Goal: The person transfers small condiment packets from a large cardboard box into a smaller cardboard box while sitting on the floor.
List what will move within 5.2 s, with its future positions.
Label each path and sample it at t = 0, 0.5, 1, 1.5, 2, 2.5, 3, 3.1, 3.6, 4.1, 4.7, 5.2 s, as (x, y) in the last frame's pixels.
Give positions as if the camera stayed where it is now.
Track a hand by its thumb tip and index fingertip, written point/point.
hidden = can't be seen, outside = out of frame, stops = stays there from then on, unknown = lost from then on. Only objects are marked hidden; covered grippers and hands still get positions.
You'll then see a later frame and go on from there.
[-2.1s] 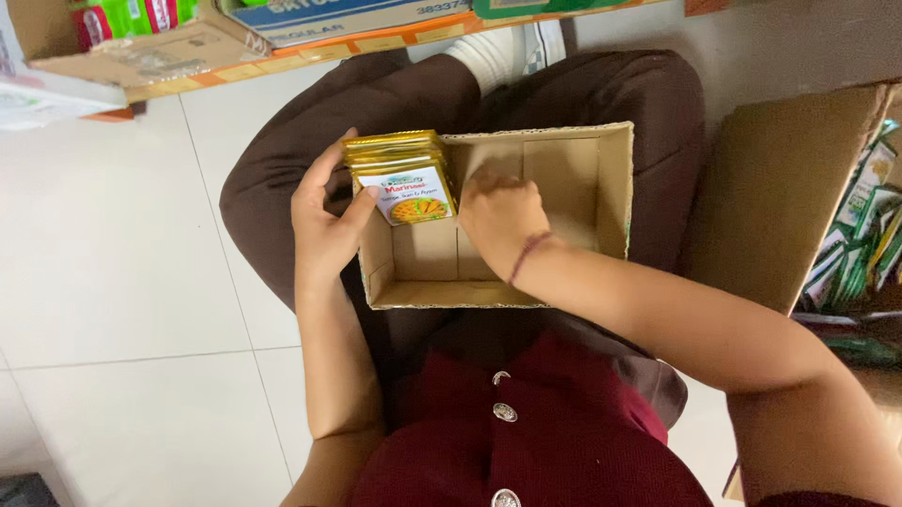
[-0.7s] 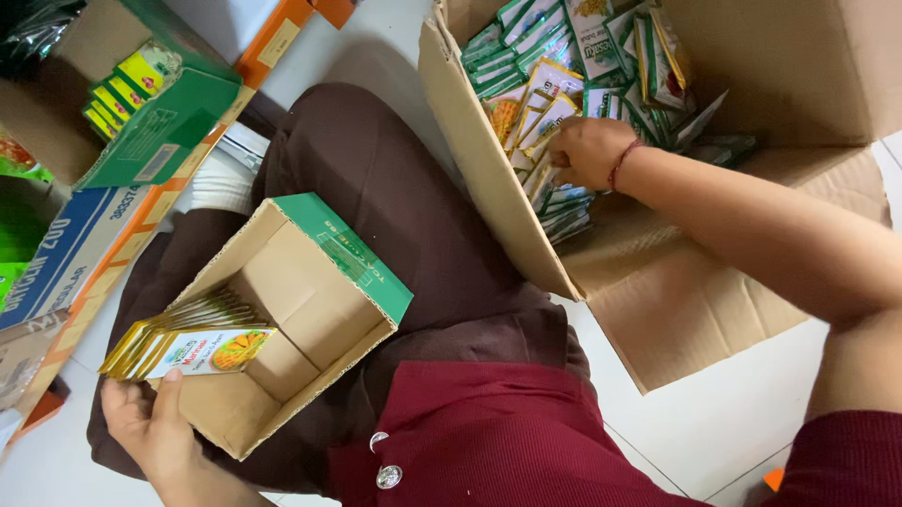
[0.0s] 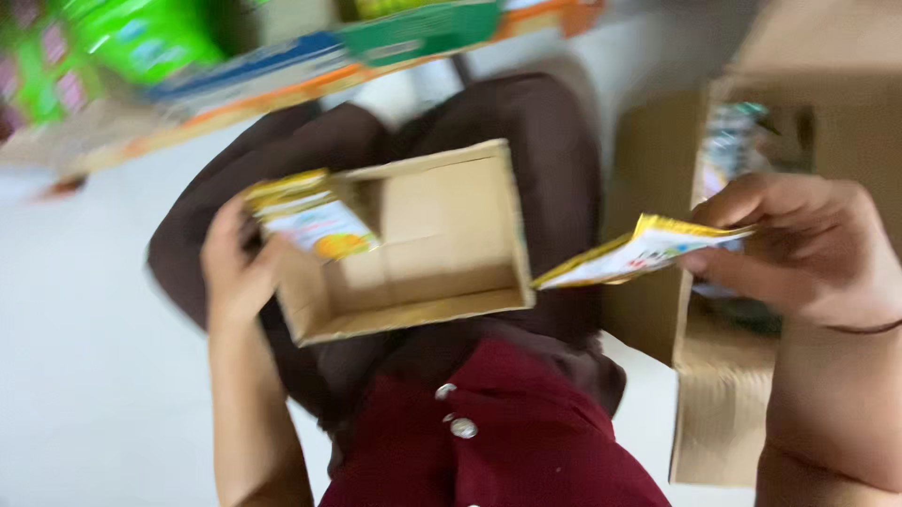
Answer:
small green cardboard box: (403, 242) (384, 247) (360, 249) (376, 241) (386, 238) (396, 239) (368, 232) (374, 229) (399, 231) (394, 218) (362, 210) (398, 219)
stack of gold-edged seasoning packets: (310, 214) (301, 208) (287, 205) (298, 199) (301, 205) (300, 207) (292, 198) (298, 197) (306, 197) (297, 179) (278, 166) (317, 175)
gold-edged seasoning packet: (641, 253) (329, 248) (317, 236) (307, 233) (308, 232) (313, 227) (305, 221) (310, 220) (313, 215) (301, 202) hidden hidden
gold-edged seasoning packet: hidden hidden hidden hidden hidden hidden (654, 203) (658, 204) (764, 209) (315, 222) (300, 211) (326, 214)
left hand: (286, 226)/(258, 190) (272, 232)/(256, 192) (272, 241)/(247, 188) (288, 234)/(259, 186) (287, 228)/(259, 184) (290, 226)/(255, 185) (284, 214)/(251, 177) (289, 214)/(258, 174) (298, 212)/(267, 176) (287, 208)/(247, 161) (256, 212)/(237, 151) (299, 215)/(271, 161)
right hand: (687, 267)/(699, 238) (356, 248)/(350, 241) (323, 231)/(345, 225) (377, 282)/(354, 278) (395, 294)/(370, 284) (760, 181)/(766, 163) (674, 230)/(664, 219) (673, 225)/(672, 221) (788, 205)/(805, 191) (333, 216)/(321, 210) (292, 232)/(313, 180) (314, 255)/(326, 185)

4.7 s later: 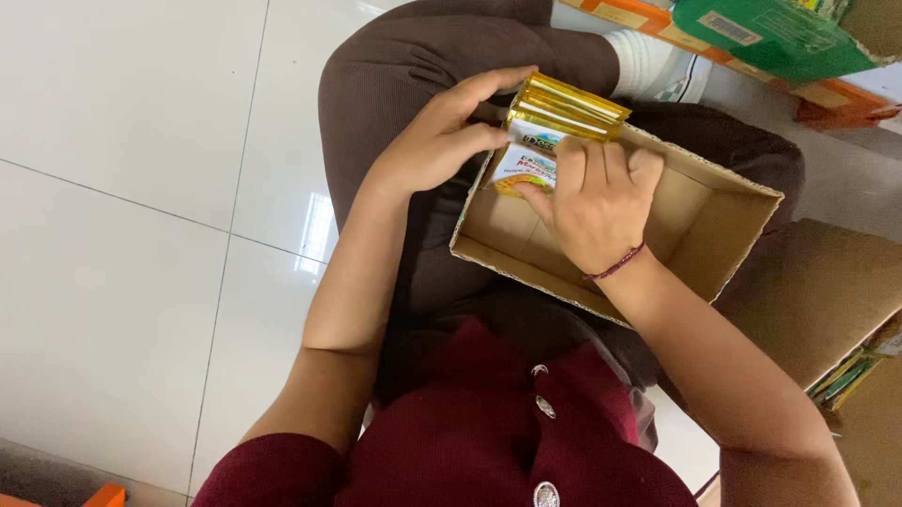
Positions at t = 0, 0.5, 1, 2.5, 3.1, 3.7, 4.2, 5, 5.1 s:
small green cardboard box: (617, 220) (636, 247) (581, 231) (531, 233) (580, 257) (575, 249) (571, 247) (561, 231) (551, 230)
stack of gold-edged seasoning packets: (561, 118) (579, 149) (528, 152) (486, 160) (518, 168) (522, 155) (518, 156) (503, 154) (499, 157)
gold-edged seasoning packet: (530, 169) (556, 190) (521, 188) (482, 189) (502, 195) hidden hidden hidden hidden
gold-edged seasoning packet: hidden hidden hidden outside (532, 255) (495, 196) stops
left hand: (498, 145)/(530, 74) (523, 171)/(547, 104) (507, 170)/(511, 106) (470, 178)/(469, 116) (481, 181)/(487, 114) (474, 197)/(489, 95) (468, 180)/(490, 89) (484, 177)/(492, 103) (481, 180)/(486, 107)
right hand: (506, 182)/(569, 151) (519, 221)/(596, 171) outside outside (548, 261)/(551, 250) (499, 191)/(515, 199) (464, 260)/(462, 246) (801, 386)/(799, 363) (847, 386)/(845, 368)

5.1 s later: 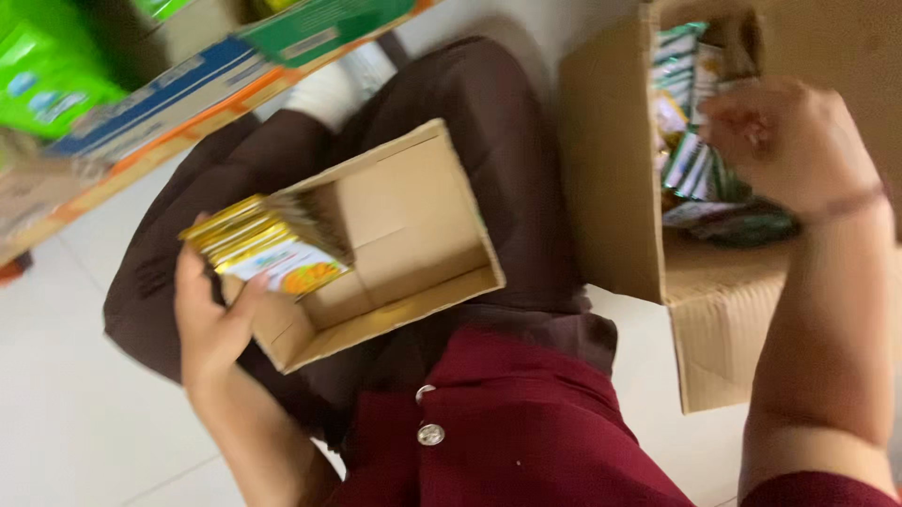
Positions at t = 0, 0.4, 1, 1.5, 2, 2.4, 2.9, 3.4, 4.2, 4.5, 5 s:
small green cardboard box: (369, 244) (357, 252) (363, 249) (373, 250) (324, 265) (345, 252) (349, 248) (365, 239) (330, 246) (341, 247) (361, 242)
stack of gold-edged seasoning packets: (262, 241) (267, 235) (263, 243) (268, 244) (227, 245) (248, 226) (252, 229) (254, 236) (247, 226) (249, 231) (257, 244)
gold-edged seasoning packet: hidden (643, 125) (720, 106) (355, 287) (268, 282) (259, 286) (285, 261) (281, 267) (269, 264) (271, 265) (280, 269)
gold-edged seasoning packet: hidden hidden hidden hidden hidden hidden hidden hidden (629, 117) (673, 90) (508, 209)
left hand: (265, 269)/(209, 223) (269, 266)/(227, 231) (266, 268)/(219, 226) (260, 274)/(202, 228) (221, 281)/(169, 232) (267, 283)/(182, 215) (261, 278)/(192, 216) (264, 271)/(211, 220) (259, 263)/(218, 221) (260, 268)/(217, 230) (262, 273)/(215, 231)
right hand: (709, 132)/(696, 119) (661, 165)/(642, 149) (775, 98)/(754, 83) (381, 270)/(361, 265) (289, 261)/(271, 256) (265, 276)/(259, 255) (319, 321)/(313, 300) (506, 268)/(480, 247) (625, 148)/(630, 148) (704, 104)/(713, 104) (538, 210)/(547, 192)

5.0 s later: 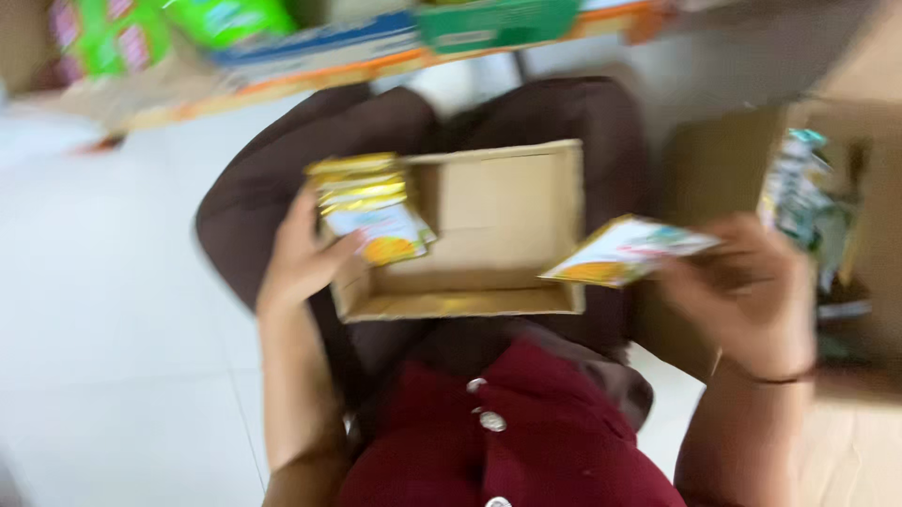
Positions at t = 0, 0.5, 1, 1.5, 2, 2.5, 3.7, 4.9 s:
small green cardboard box: (459, 232) (450, 223) (461, 225) (451, 232) (416, 235) (388, 233) (421, 224) (401, 225)
stack of gold-edged seasoning packets: (366, 203) (366, 186) (374, 182) (350, 200) (338, 199) (325, 194) (326, 188) (321, 182)
gold-edged seasoning packet: (378, 232) (369, 219) (372, 208) hidden hidden hidden hidden hidden
gold-edged seasoning packet: (629, 251) (398, 251) (378, 236) (367, 242) (355, 243) (337, 243) (337, 231) (321, 203)
gold-edged seasoning packet: hidden hidden hidden hidden (718, 211) (698, 215) (379, 269) (333, 231)
left hand: (363, 231)/(333, 177) (354, 220)/(317, 154) (362, 257)/(303, 160) (356, 253)/(337, 206) (351, 253)/(321, 210) (335, 249)/(309, 205) (329, 239)/(299, 185) (306, 236)/(273, 180)
right hand: (661, 261)/(678, 247) (412, 257)/(423, 247) (379, 238)/(410, 222) (794, 158)/(836, 164) (729, 227)/(747, 204) (718, 209)/(728, 188) (402, 277)/(412, 266) (352, 238)/(383, 230)

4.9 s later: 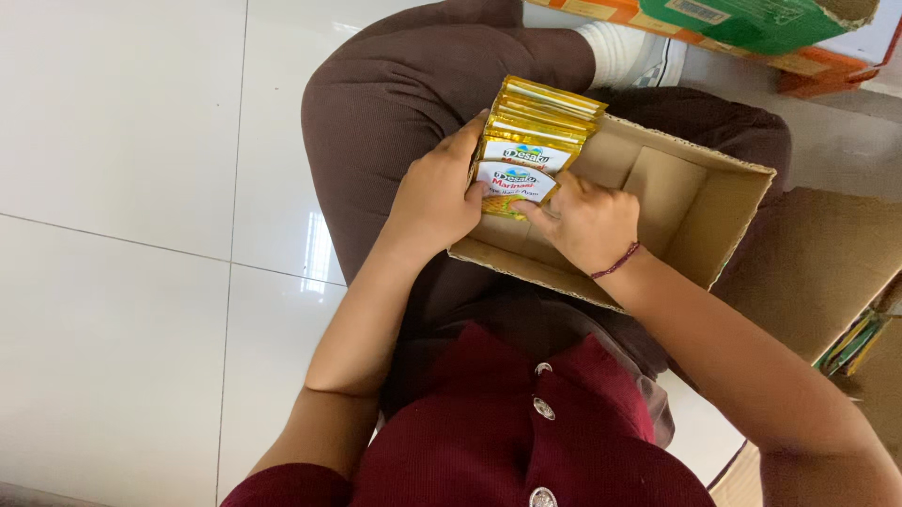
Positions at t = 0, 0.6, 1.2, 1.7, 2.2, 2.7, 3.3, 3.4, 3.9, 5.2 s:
small green cardboard box: (613, 214) (618, 211) (606, 219) (586, 218) (565, 207) (589, 210) (515, 200) (504, 197) (500, 198) (621, 201)
stack of gold-edged seasoning packets: (538, 132) (527, 136) (506, 153) (486, 172) (463, 165) (519, 169) (476, 163) (465, 161) (462, 158) (530, 147)
gold-edged seasoning packet: (513, 187) (509, 182) (494, 192) (485, 214) (463, 209) (524, 215) (471, 212) (459, 211) (456, 207) hidden
gold-edged seasoning packet: hidden hidden hidden hidden hidden hidden (780, 272) (771, 269) outside (508, 218)
left hand: (486, 182)/(485, 108) (494, 187)/(492, 91) (488, 204)/(515, 90) (490, 231)/(478, 117) (462, 224)/(463, 77) (509, 221)/(493, 82) (440, 203)/(461, 71) (432, 197)/(455, 67) (427, 191)/(440, 63) (496, 231)/(500, 88)
right hand: (518, 201)/(564, 206) (504, 210)/(548, 219) (506, 213)/(551, 217) (493, 239)/(540, 229) (465, 244)/(518, 242) (684, 278)/(730, 284) (801, 290)/(824, 261) (773, 284)/(810, 248) outside (498, 212)/(539, 199)

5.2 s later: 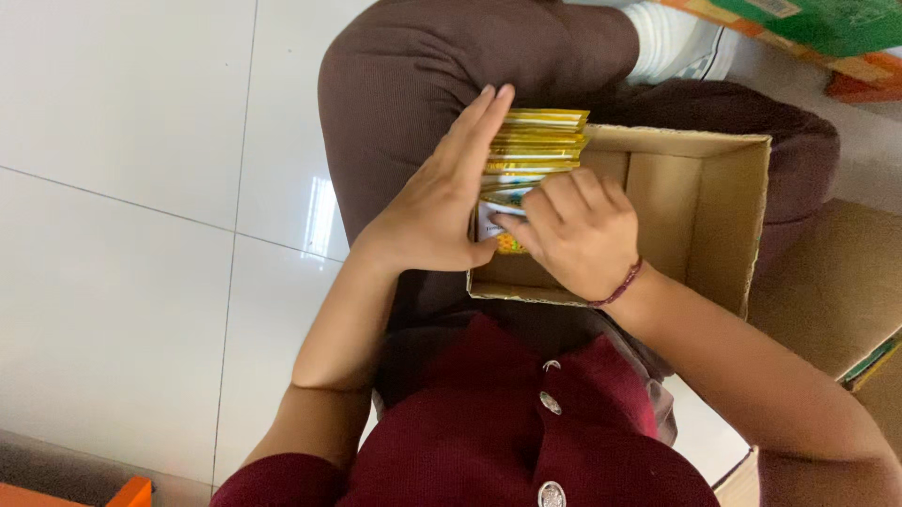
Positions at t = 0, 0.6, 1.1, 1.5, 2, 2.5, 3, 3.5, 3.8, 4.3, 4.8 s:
small green cardboard box: (620, 220) (626, 214) (572, 219) (522, 203) (501, 180) (527, 197) (554, 191) (533, 187) (537, 187) (526, 185) (549, 200)
stack of gold-edged seasoning packets: (533, 155) (535, 157) (497, 179) (475, 163) (459, 156) (469, 154) (460, 141) (450, 129) (457, 126) (450, 117) (466, 159)
gold-edged seasoning packet: (505, 225) (520, 219) (493, 225) (459, 204) (437, 196) (458, 192) (456, 194) (439, 167) (446, 164) (438, 148) hidden
gold-edged seasoning packet: hidden hidden hidden hidden (861, 340) outside (526, 180) (459, 199) (448, 197) (432, 191) (464, 202)
left hand: (491, 237)/(507, 93) (494, 209)/(534, 82) (467, 221)/(469, 114) (433, 210)/(435, 80) (450, 174)/(461, 55) (433, 196)/(427, 67) (436, 189)/(413, 54) (414, 181)/(403, 61) (427, 206)/(428, 59) (402, 170)/(427, 33) (435, 201)/(435, 90)
right hand: (495, 217)/(538, 207) (535, 281)/(511, 268) (704, 285)/(669, 275) outside (849, 358)/(848, 351) outside (528, 221)/(556, 232) (428, 247)/(427, 234) (435, 258)/(420, 230) (446, 243)/(415, 240) (882, 382)/(850, 325)

